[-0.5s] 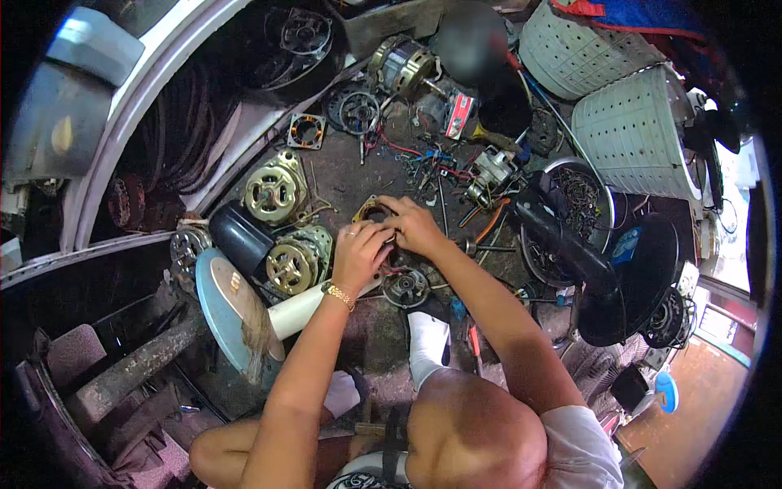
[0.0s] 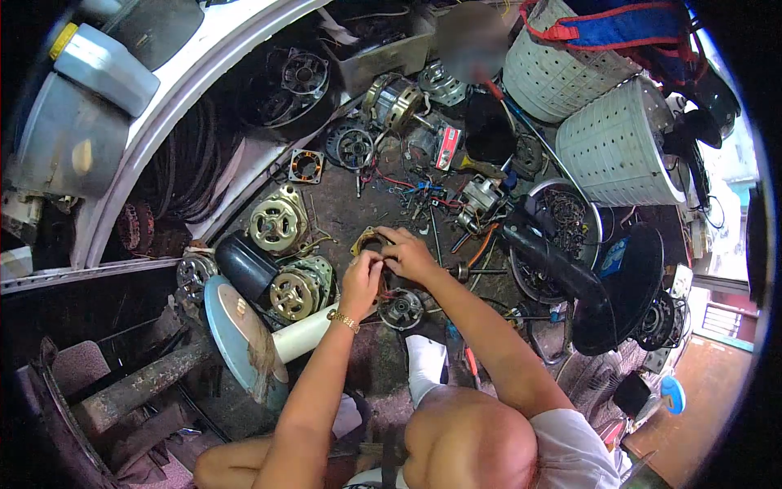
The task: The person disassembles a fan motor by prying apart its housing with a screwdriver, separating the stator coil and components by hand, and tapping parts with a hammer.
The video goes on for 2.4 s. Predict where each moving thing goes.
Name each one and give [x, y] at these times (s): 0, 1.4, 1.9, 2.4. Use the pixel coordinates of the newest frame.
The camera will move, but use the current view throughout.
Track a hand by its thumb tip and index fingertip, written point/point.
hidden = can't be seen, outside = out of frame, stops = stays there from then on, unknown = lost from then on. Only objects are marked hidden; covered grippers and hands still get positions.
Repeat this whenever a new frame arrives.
right hand: [386, 262]/[384, 256] [442, 313]/[441, 306] [472, 298]/[476, 285] [466, 345]/[477, 318]

